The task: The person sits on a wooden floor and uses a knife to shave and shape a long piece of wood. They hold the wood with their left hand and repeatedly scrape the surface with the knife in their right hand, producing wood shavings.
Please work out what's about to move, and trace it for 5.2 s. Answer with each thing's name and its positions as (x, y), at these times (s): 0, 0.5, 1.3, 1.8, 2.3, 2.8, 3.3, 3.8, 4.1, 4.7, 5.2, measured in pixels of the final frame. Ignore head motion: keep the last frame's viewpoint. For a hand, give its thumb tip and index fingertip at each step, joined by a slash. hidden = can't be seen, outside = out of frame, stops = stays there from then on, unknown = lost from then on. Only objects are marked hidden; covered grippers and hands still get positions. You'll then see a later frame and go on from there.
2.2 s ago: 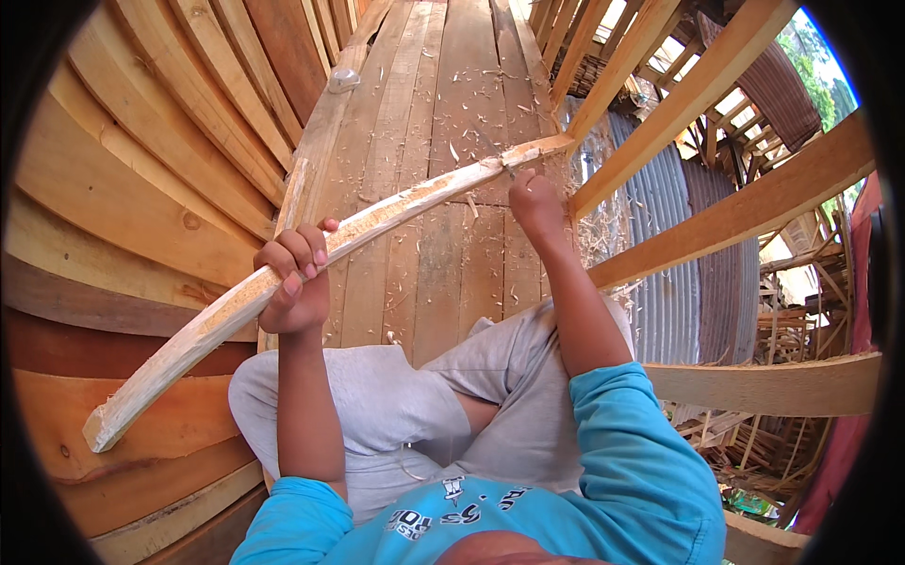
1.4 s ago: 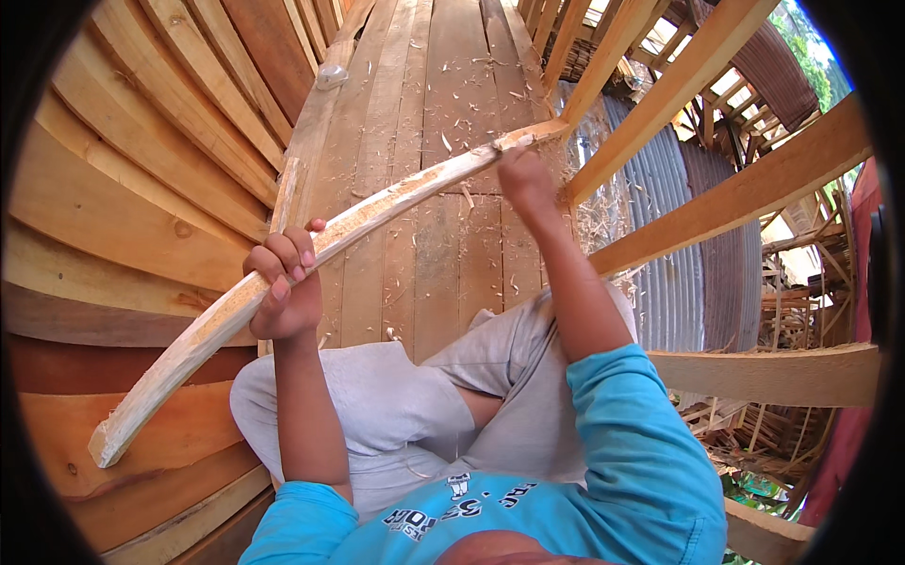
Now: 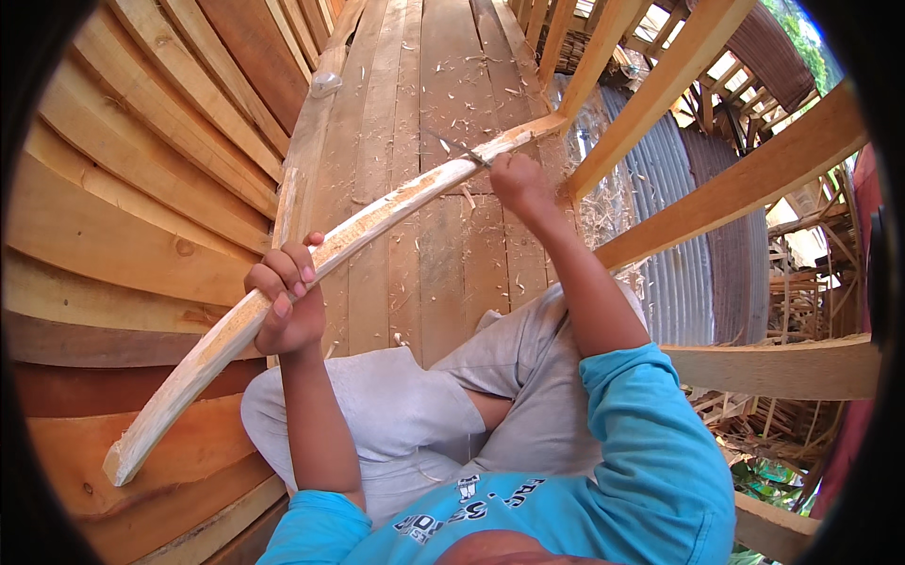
long pale wooden stick: (353, 230) (361, 228) (336, 248) (339, 245) (338, 245) (346, 242) (344, 240) (345, 237) (344, 240) (348, 235) (341, 243)
knife with dark handle: (475, 157) (489, 155) hidden hidden hidden (844, 337) (839, 351) (523, 161) (473, 155) (490, 157) (454, 173)

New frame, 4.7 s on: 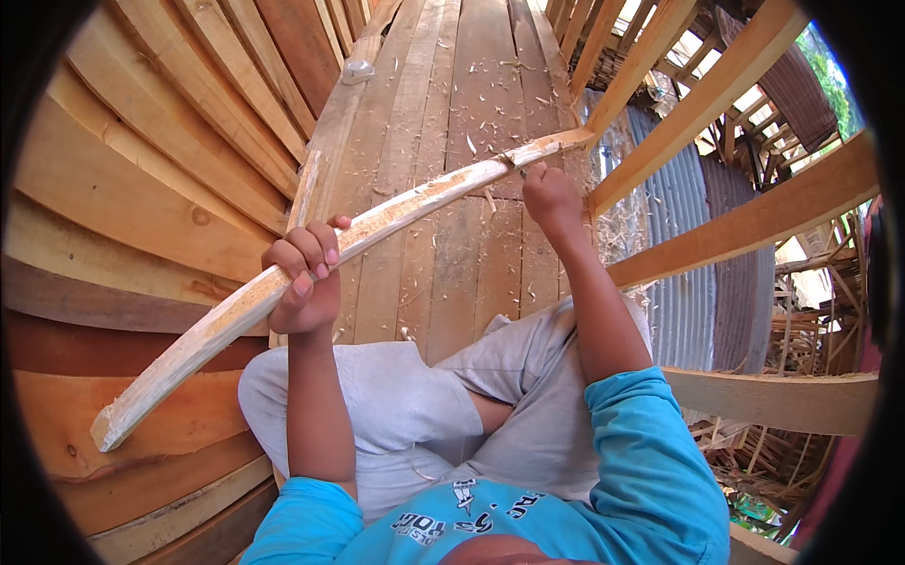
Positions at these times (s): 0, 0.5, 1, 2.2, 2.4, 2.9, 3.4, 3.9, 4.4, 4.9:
knife with dark handle: (512, 164) (475, 176) (507, 166) (504, 161) (489, 175) (459, 198) (477, 183) (530, 152) (550, 148) (590, 180)
right hand: (538, 167)/(536, 186) (529, 162)/(529, 186) (533, 160)/(530, 185) (528, 172)/(526, 199) (522, 171)/(522, 198) (509, 173)/(510, 201) (515, 177)/(516, 202) (532, 163)/(525, 192) (556, 147)/(551, 162) (583, 191)/(584, 199)

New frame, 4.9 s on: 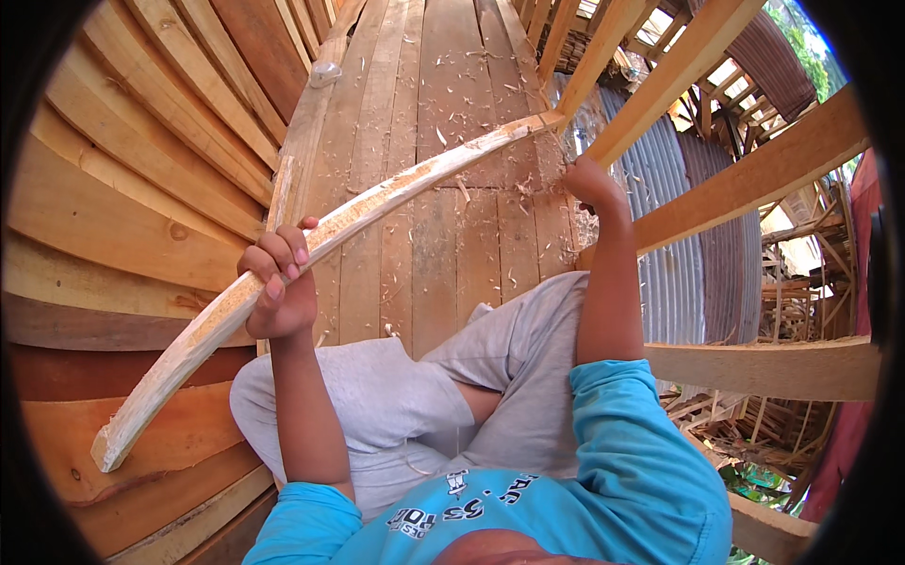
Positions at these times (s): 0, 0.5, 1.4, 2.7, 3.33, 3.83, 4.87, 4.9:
knife with dark handle: (568, 162) (491, 210) (538, 173) (530, 196) (486, 250) (492, 239) (465, 153) (466, 148)
right hand: (561, 173)/(564, 182) (508, 221)/(517, 213) (531, 197)/(537, 196) (538, 215)/(546, 208) (507, 275)/(518, 271) (509, 264)/(517, 253) (480, 171)/(484, 169) (479, 172)/(483, 170)

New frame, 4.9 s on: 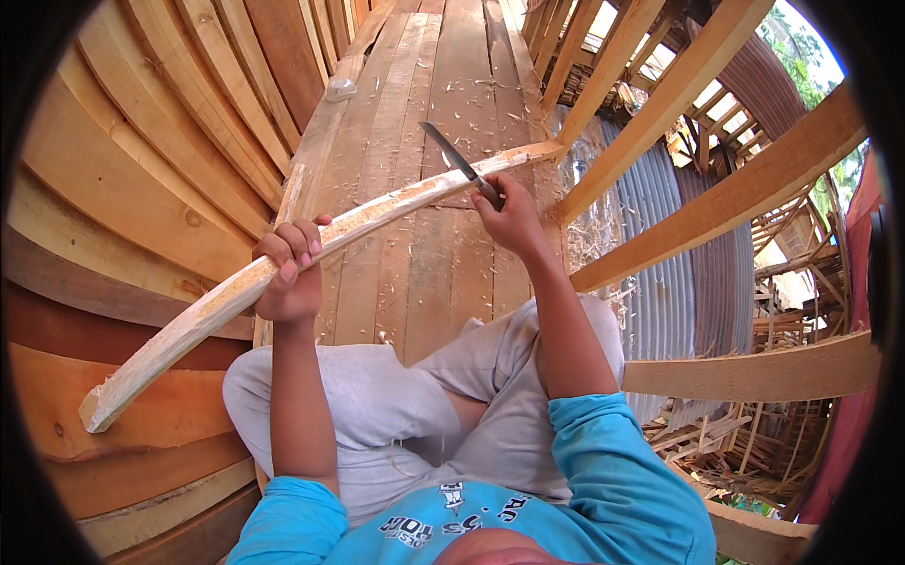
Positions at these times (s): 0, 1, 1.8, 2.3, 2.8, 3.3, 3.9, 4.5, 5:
knife with dark handle: (467, 169) (439, 201) (477, 173) (476, 174) (442, 168) (445, 166) (466, 164) (441, 170) (471, 158)
right hand: (478, 192)/(481, 190) (472, 196)/(472, 220) (484, 181)/(487, 191) (489, 181)/(479, 203) (457, 181)/(460, 216) (452, 182)/(465, 221) (468, 175)/(484, 215) (462, 179)/(472, 218) (474, 169)/(481, 202)

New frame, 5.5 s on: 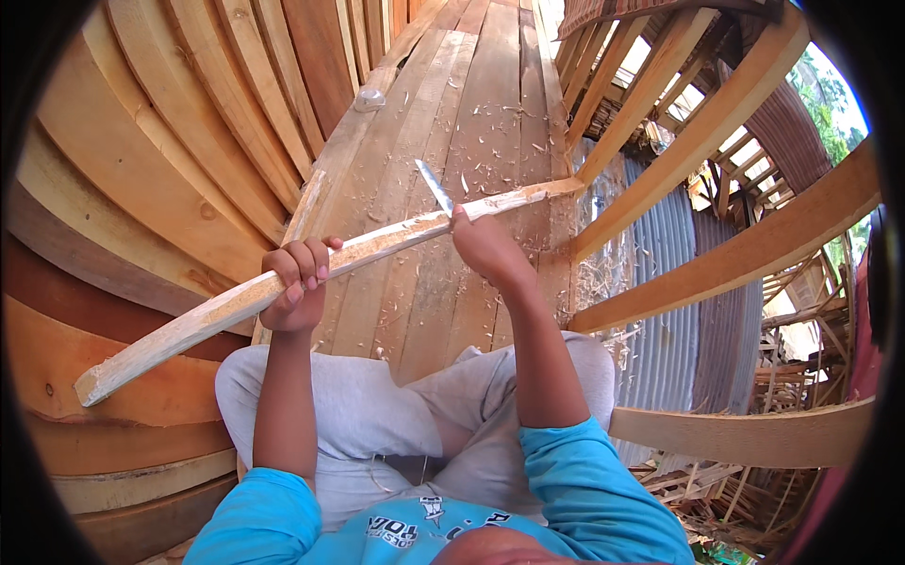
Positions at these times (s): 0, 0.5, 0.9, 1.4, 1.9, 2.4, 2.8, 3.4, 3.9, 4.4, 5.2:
knife with dark handle: (443, 199) (500, 197) (507, 208) (455, 223) (440, 227) (434, 229) (449, 217) (490, 212) (438, 226) (446, 221) (524, 208)
right hand: (474, 207)/(480, 230) (507, 214)/(507, 229) (501, 224)/(507, 225) (481, 232)/(473, 262) (485, 226)/(476, 248) (466, 232)/(463, 254) (478, 227)/(475, 248) (511, 220)/(504, 242) (477, 223)/(470, 248) (489, 226)/(485, 249) (534, 224)/(528, 242)

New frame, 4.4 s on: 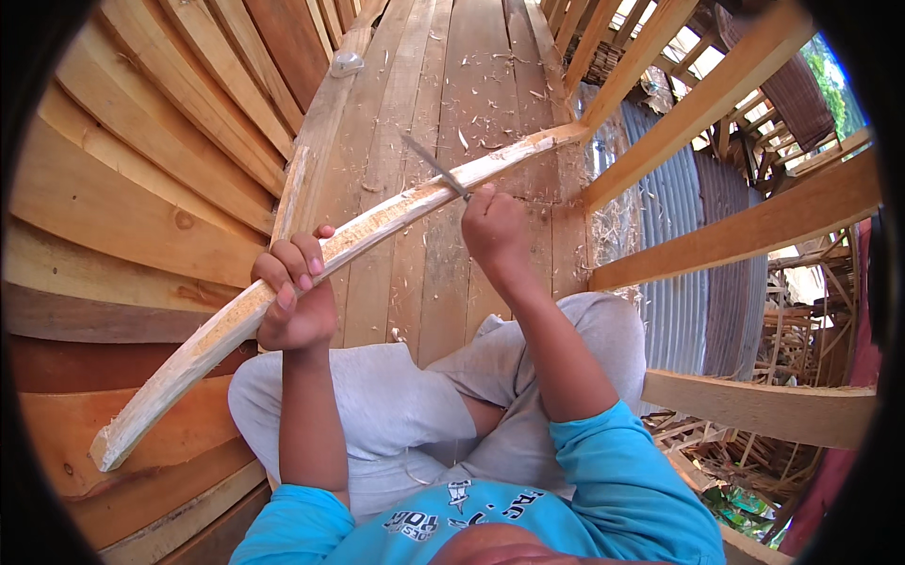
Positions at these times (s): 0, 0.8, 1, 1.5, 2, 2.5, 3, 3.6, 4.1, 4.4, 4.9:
knife with dark handle: (452, 182) (536, 160) (449, 186) (452, 186) (497, 172) (487, 156) (495, 154) (473, 156) (491, 149) (502, 148) (431, 168)
left hand: (286, 297)/(286, 293) (297, 293)/(295, 288) (294, 296)/(293, 291) (299, 290)/(297, 284) (301, 283)/(303, 280) (301, 290)/(298, 287) (291, 298)/(288, 296) stops
right hand: (503, 184)/(498, 209) (549, 177)/(542, 196) (486, 193)/(484, 221) (485, 186)/(484, 213) (494, 193)/(501, 219) (502, 174)/(510, 217) (514, 163)/(531, 206) (499, 165)/(507, 212) (496, 162)/(507, 208) (501, 163)/(512, 204) (463, 178)/(471, 217)

